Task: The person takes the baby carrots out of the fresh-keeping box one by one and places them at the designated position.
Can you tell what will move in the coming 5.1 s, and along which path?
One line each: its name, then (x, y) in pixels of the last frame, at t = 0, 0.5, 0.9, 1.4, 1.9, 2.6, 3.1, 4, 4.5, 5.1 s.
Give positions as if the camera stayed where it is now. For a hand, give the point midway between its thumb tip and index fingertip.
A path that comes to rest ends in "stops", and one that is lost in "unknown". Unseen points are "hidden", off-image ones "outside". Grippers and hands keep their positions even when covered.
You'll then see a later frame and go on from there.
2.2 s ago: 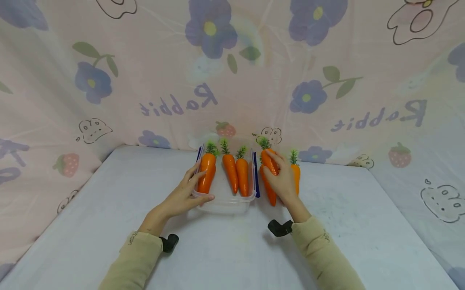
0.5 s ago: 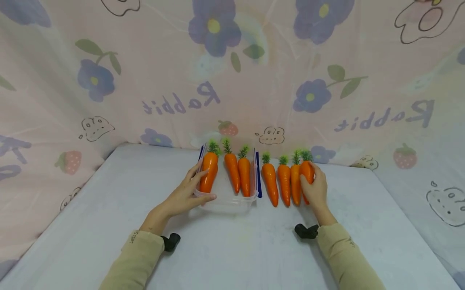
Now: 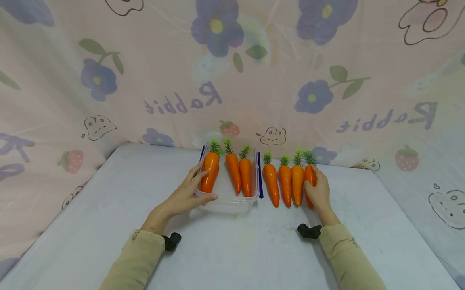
orange toy carrot with green top: (211, 169) (211, 169) (211, 169) (211, 169) (211, 169) (211, 169) (211, 169) (210, 169) (215, 169) (223, 168)
right hand: (315, 174) (314, 174) (305, 165) (289, 153) (272, 148) (244, 149) (228, 154) (210, 165) (211, 168) (219, 162)

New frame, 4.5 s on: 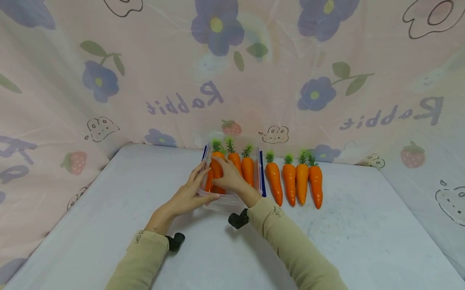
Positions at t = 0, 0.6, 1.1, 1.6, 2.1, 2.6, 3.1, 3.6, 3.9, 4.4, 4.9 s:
orange toy carrot with green top: (217, 168) (225, 167) (231, 161) (246, 156) (259, 160) (272, 162) (284, 165) (293, 167) (301, 170) (314, 173) (325, 176)
right hand: (213, 168) (221, 161) (226, 156) (241, 152) (254, 155) (268, 159) (280, 161) (291, 164) (299, 166) (312, 169) (324, 172)

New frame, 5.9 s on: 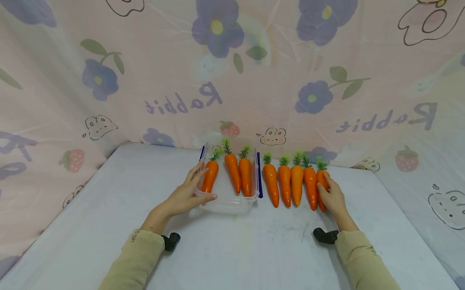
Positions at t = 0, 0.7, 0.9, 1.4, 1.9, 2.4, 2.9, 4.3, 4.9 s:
right hand: (326, 179) (316, 169) (312, 165) (298, 157) (285, 152) (268, 148) (252, 147) (225, 166) (225, 172)

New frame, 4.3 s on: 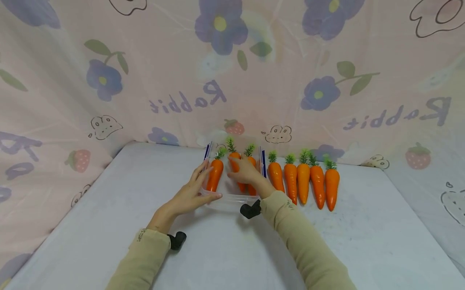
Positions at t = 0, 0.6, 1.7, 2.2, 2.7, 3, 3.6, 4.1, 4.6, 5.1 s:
orange toy carrot with green top: (237, 168) (236, 170) (241, 160) (254, 158) (267, 161) (275, 164) (294, 168) (308, 172) (318, 175) (326, 178)
right hand: (230, 165) (230, 171) (239, 154) (254, 154) (266, 156) (275, 159) (295, 164) (311, 167) (321, 170) (329, 173)

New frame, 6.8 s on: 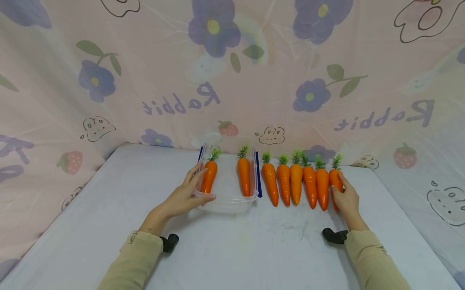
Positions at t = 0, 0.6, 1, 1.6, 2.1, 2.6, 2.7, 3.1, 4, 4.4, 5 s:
right hand: (342, 180) (338, 174) (326, 165) (309, 158) (295, 155) (282, 152) (280, 152) (270, 150) (247, 150) (237, 152) (230, 160)

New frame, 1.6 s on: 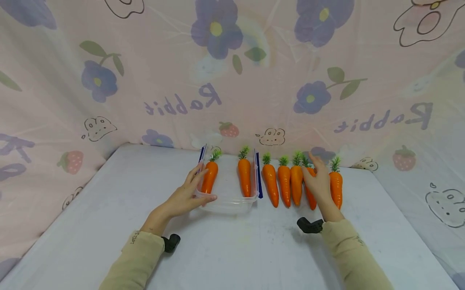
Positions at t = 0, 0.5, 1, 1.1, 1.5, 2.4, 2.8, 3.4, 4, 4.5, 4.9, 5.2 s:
orange toy carrot with green top: (245, 174) (245, 174) (245, 174) (245, 174) (245, 174) (245, 174) (245, 174) (245, 175) (237, 174) (233, 175) (232, 176) (231, 169)
right hand: (309, 159) (296, 156) (283, 153) (280, 153) (271, 151) (248, 151) (238, 153) (231, 160) (232, 173) (228, 175) (226, 174) (226, 166)

